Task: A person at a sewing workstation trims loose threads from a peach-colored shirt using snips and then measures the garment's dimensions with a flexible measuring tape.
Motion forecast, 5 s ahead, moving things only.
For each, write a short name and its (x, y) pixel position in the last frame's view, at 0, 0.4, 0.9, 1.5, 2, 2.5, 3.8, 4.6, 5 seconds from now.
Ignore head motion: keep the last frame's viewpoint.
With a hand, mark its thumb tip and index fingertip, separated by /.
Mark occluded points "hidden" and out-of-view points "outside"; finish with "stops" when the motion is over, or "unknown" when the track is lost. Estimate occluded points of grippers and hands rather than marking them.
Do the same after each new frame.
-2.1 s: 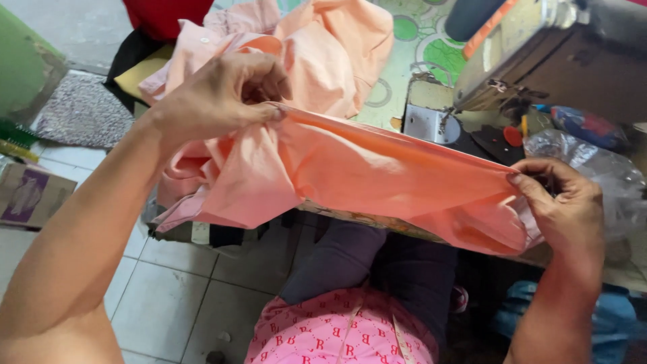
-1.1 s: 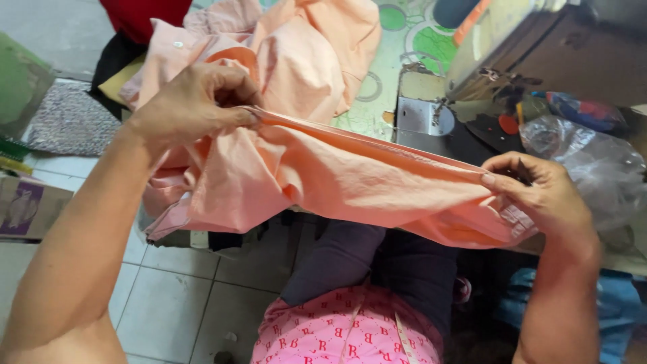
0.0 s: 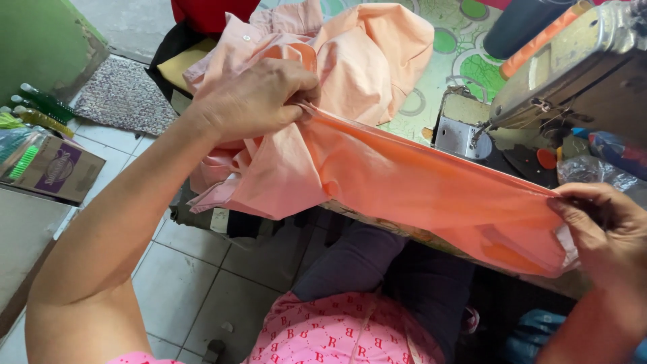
peach shirt: (323, 131) (316, 94) (318, 121) (314, 126) (319, 124) (312, 129) (334, 113) (346, 129) (355, 143)
black thread snips: (591, 210) (559, 211) (561, 220) (546, 227) (544, 235) (351, 200) (454, 108) (464, 139) (437, 219)
left hand: (295, 107)/(300, 112) outside (312, 162)/(322, 160) (301, 166)/(311, 167) (335, 220)/(348, 206) outside/(401, 357) (211, 160)/(204, 162) (282, 153)/(264, 106) (223, 112)/(241, 104)
right hand: (554, 200)/(559, 194) (531, 182)/(530, 183) (554, 219)/(539, 204) (543, 229)/(526, 212) (530, 232)/(524, 207) (343, 195)/(342, 158) (449, 102)/(450, 97) (447, 132)/(444, 123) (426, 206)/(423, 198)

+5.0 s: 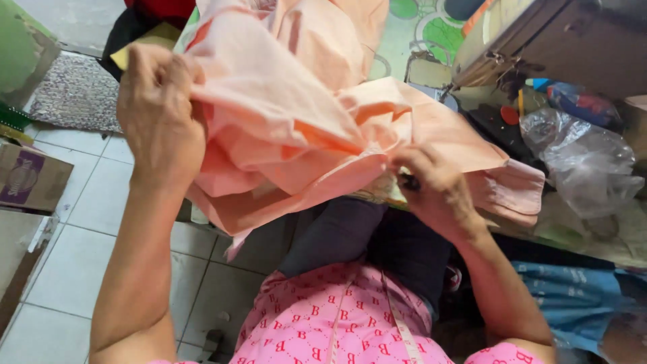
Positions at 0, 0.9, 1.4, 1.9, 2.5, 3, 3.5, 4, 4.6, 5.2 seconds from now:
peach shirt: (318, 111) (313, 122) (308, 120) (306, 119) (305, 116) (308, 116) (310, 122) (306, 126) stops
black thread snips: (407, 181) (415, 205) (395, 167) (380, 173) (390, 172) (391, 179) (382, 191) (390, 192) (359, 191) (356, 187)
left hand: (176, 90)/(194, 79) (343, 188)/(341, 176) (336, 163)/(338, 164) (341, 162)/(341, 166) (341, 169)/(341, 176) (339, 166)/(351, 162) (345, 192)/(343, 185) (331, 188)/(322, 177) (334, 184)/(323, 166) (335, 182)/(323, 164)
right hand: (396, 170)/(392, 162) (378, 188)/(371, 182) (363, 154)/(363, 152) (353, 163)/(353, 167) (359, 153)/(357, 159) (367, 160)/(364, 158) (362, 176)/(355, 171) (365, 191)/(366, 177) (349, 188)/(348, 185) (349, 186)/(345, 184)

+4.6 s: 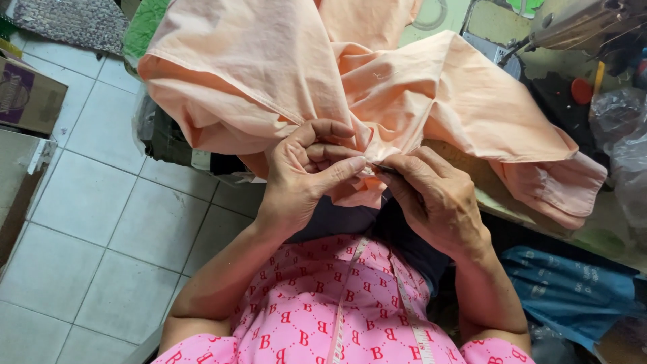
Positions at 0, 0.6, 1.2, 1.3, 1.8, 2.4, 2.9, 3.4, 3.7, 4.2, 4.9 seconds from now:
black thread snips: (392, 174) (388, 169) (395, 169) (396, 166) (423, 179) (399, 180) (410, 186) (393, 191) (432, 140) (424, 185) (425, 189)
left hand: (360, 159)/(349, 133) (362, 157)/(349, 130) (369, 157)/(356, 136) (374, 154)/(360, 136) (370, 165)/(352, 148) (372, 165)/(359, 151) (365, 170)/(354, 158) (366, 166)/(355, 158) (364, 171)/(351, 170) (369, 164)/(356, 155) (375, 160)/(359, 153)
right hand: (380, 168)/(378, 165) (380, 165)/(375, 163) (381, 170)/(377, 172) (387, 165)/(382, 169) (385, 178)/(400, 159) (392, 164)/(396, 163) (367, 182)/(380, 168) (379, 173)/(389, 174) (418, 130)/(425, 140) (384, 171)/(387, 157) (393, 171)/(400, 162)

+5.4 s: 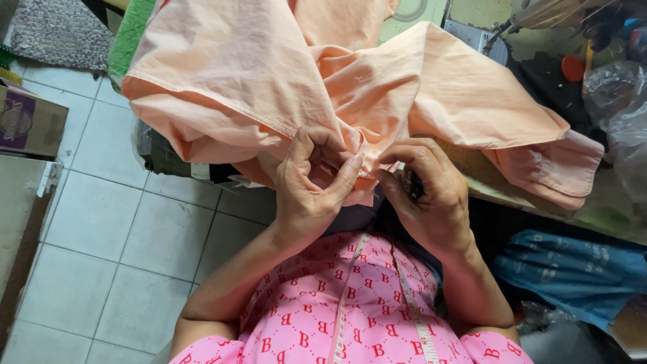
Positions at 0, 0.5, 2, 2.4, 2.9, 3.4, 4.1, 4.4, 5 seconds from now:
peach shirt: (315, 79) (316, 79) (324, 72) (314, 66) (313, 76) (314, 73) (320, 66) (326, 58) (332, 59)
black thread snips: (412, 184) (408, 190) (441, 73) (448, 120) (446, 99) (424, 109) (417, 96) (415, 89) (413, 101)
left hand: (360, 157)/(345, 154) (362, 156)/(347, 148) (350, 112)/(350, 98) (342, 115)/(350, 108) (350, 110)/(341, 83) (363, 108)/(354, 84) (367, 101)/(351, 93) (365, 110)/(359, 89) (360, 112)/(362, 109)
right hand: (376, 167)/(379, 158) (380, 168)/(383, 167) (405, 71)/(419, 72) (411, 114)/(428, 106) (406, 92)/(412, 96) (381, 114)/(387, 107) (377, 103)/(379, 109) (378, 98)/(383, 108) (376, 103)/(375, 102)

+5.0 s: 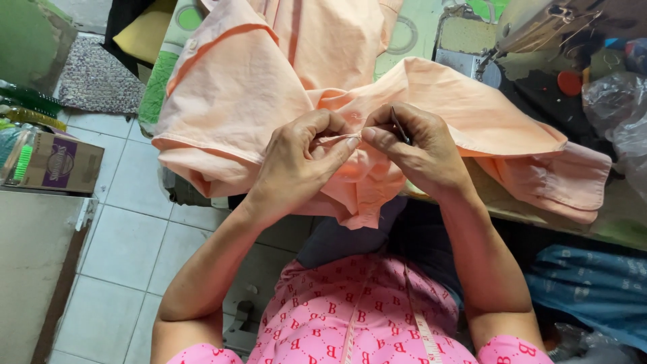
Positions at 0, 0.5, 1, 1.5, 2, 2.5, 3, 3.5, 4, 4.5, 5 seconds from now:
black thread snips: (399, 126) (380, 151) (375, 146) (372, 150) (372, 153) (364, 151) (417, 155) (409, 142) (405, 152) (427, 157) (373, 158)
left hand: (350, 140)/(351, 137) (354, 145)/(352, 141) (353, 145)/(351, 143) (352, 145)/(351, 144) (356, 149)/(357, 146) (351, 154)/(352, 148) (359, 159)/(360, 154) (363, 155)/(357, 155) (364, 155)/(364, 157) (368, 151)/(363, 151) (359, 156)/(355, 155)
right hand: (365, 131)/(365, 130) (371, 153)/(371, 145) (375, 147)/(374, 146) (374, 152)/(372, 148) (369, 155)/(368, 146) (377, 159)/(372, 145) (374, 155)/(379, 124) (375, 150)/(375, 150) (377, 148)/(376, 149) (394, 156)/(409, 133) (374, 161)/(371, 157)

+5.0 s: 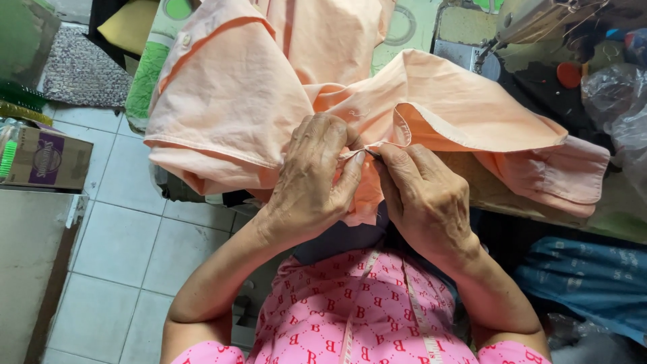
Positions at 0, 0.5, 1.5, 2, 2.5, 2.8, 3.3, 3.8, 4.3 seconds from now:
peach shirt: (311, 93) (310, 94) (311, 96) (310, 97) (320, 101) (309, 105) (340, 94) (289, 107) (280, 107)
black thread snips: (375, 155) (374, 155) (420, 167) (421, 158) (430, 139) (535, 142) (468, 175) (398, 209) outside
left hand: (361, 152)/(357, 152) (365, 152)/(357, 153) (369, 157)/(362, 156) (346, 150)/(345, 145) (339, 117)/(339, 113) (285, 60)/(287, 38) outside (169, 73)/(128, 37) (180, 82)/(176, 84)
right hand: (376, 158)/(373, 153) (378, 158)/(374, 146) (384, 153)/(385, 134) (390, 145)/(389, 141) (404, 124)/(415, 117) (473, 129)/(490, 129) (477, 239)/(484, 230) (359, 202)/(349, 182) (321, 13)/(340, 18)

